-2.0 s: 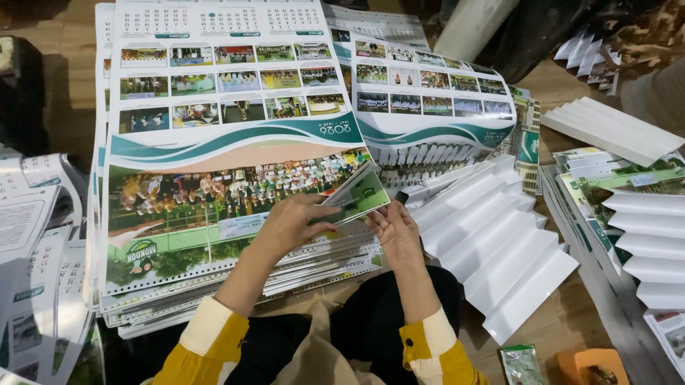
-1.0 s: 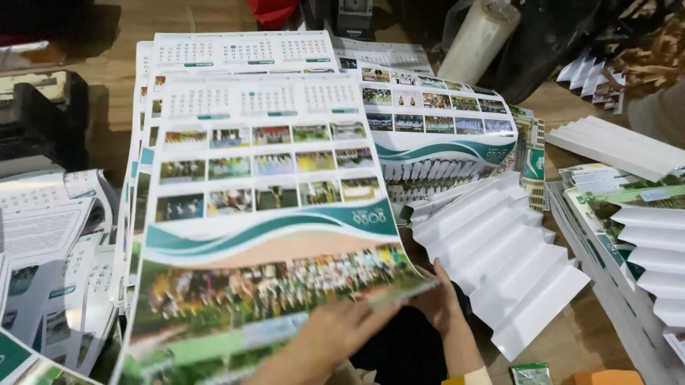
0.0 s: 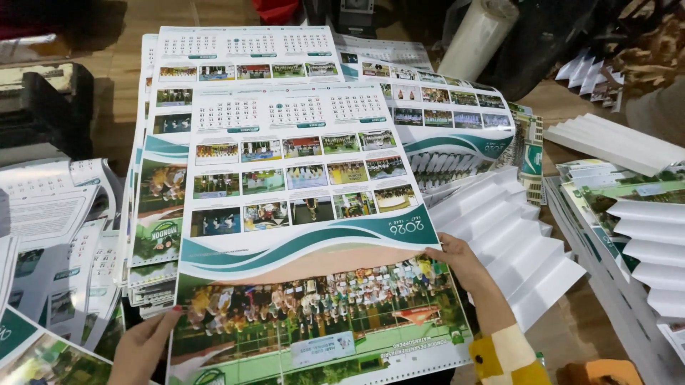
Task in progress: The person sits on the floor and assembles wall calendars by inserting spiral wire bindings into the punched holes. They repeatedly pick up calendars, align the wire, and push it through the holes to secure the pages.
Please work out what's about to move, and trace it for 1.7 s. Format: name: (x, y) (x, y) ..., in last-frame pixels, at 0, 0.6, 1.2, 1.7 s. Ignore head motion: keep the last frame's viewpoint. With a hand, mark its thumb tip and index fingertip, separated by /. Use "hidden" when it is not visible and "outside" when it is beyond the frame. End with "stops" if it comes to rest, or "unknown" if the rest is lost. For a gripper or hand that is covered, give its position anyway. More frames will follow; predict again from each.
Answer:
green and white 2026 wall calendar page set: (310, 225) (305, 138) (300, 44) (309, 54)
left hand: (176, 304)/(173, 314) (218, 232)/(194, 199) (173, 203)/(151, 191) (203, 232)/(178, 224)
right hand: (425, 252)/(421, 237) (417, 170)/(418, 167) (408, 182)/(416, 170) (395, 210)/(401, 204)

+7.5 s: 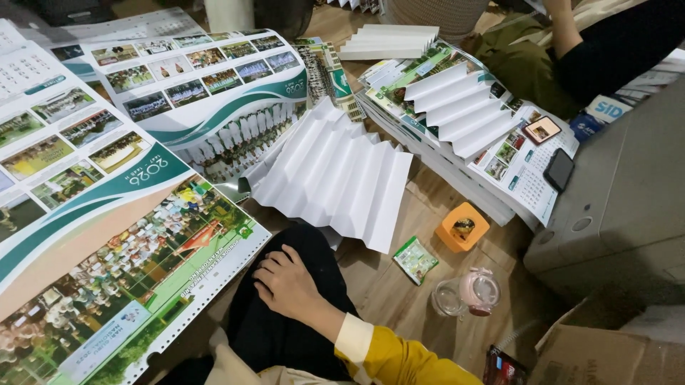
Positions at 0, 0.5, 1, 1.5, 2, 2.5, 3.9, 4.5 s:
green and white 2026 wall calendar page set: hidden hidden outside (72, 276) (42, 277) outside outside outside
right hand: (257, 283)/(255, 277) (287, 251)/(279, 241) (255, 227)/(253, 214) (274, 219)/(264, 228) (210, 222)/(209, 210) (156, 132)/(159, 108) (214, 228)/(218, 216) (235, 222)/(234, 218)

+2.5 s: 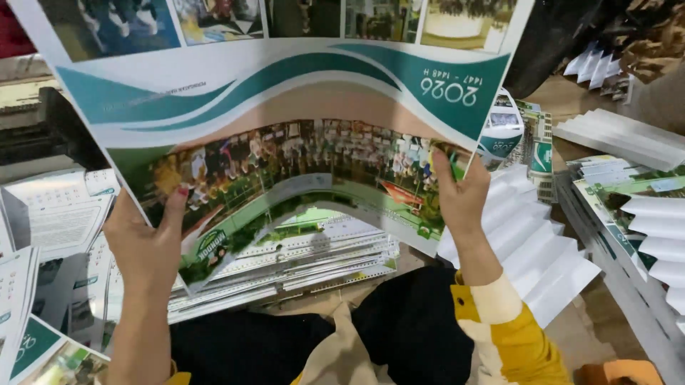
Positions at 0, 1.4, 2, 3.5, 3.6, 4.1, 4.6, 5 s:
green and white 2026 wall calendar page set: (305, 34) (280, 162) (280, 163) (277, 160) (275, 156) (276, 148) (276, 144) (278, 141)
left hand: (177, 191)/(160, 174) (192, 264)/(163, 258) (182, 280)/(164, 265) (182, 328)/(164, 295) (179, 322)/(161, 291) (176, 301)/(158, 272) (177, 297)/(159, 274) (185, 296)/(167, 270)
right hand: (437, 153)/(447, 137) (394, 231)/(396, 222) (410, 235)/(404, 230) (420, 234)/(418, 223) (417, 233)/(415, 222) (412, 232)/(410, 213) (409, 229)/(407, 209) (412, 224)/(410, 212)

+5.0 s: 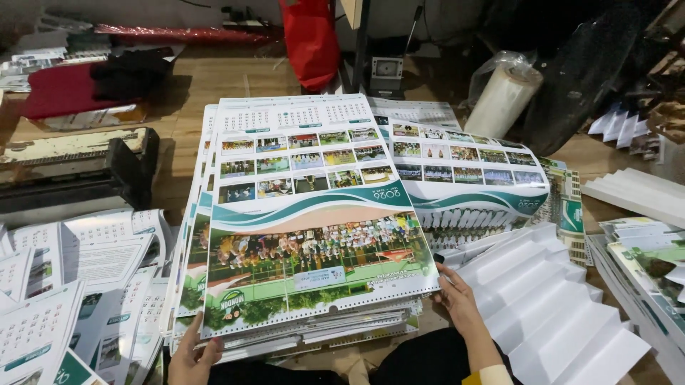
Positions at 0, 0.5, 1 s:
left hand: (214, 338)/(200, 311) (207, 335)/(187, 321) (214, 321)/(201, 314)

